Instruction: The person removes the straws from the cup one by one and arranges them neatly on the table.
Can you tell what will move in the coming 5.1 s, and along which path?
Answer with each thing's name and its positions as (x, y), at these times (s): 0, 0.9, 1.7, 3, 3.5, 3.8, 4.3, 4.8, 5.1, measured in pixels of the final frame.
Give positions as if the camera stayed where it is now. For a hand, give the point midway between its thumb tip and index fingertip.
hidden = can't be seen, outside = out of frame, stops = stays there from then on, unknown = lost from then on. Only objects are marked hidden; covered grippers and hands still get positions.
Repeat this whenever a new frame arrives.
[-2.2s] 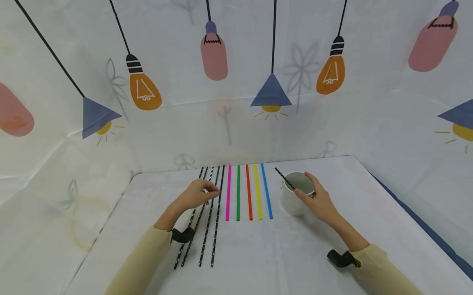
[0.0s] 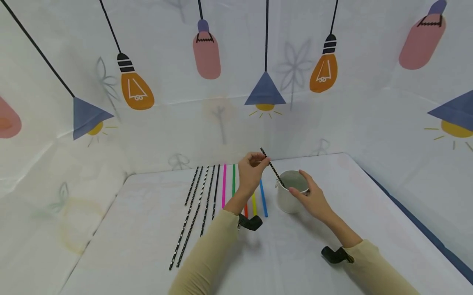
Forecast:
black patterned straw: (274, 170) (218, 163) (180, 206) (173, 237) stops
left hand: (270, 158) (215, 144) (187, 186) (180, 219) (181, 220) (182, 220) (183, 220) (182, 218) (177, 216)

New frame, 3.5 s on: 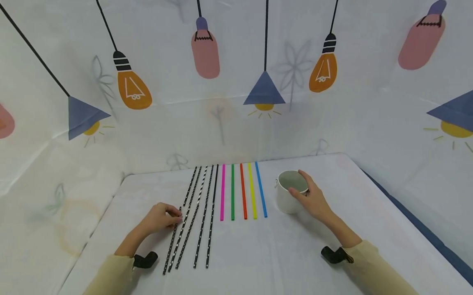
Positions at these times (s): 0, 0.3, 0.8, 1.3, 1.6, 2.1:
left hand: (180, 221) (181, 222) (182, 221) (181, 219) (176, 217) (151, 214)
right hand: (298, 181) (297, 181) (297, 181) (297, 181) (298, 180) (309, 167)

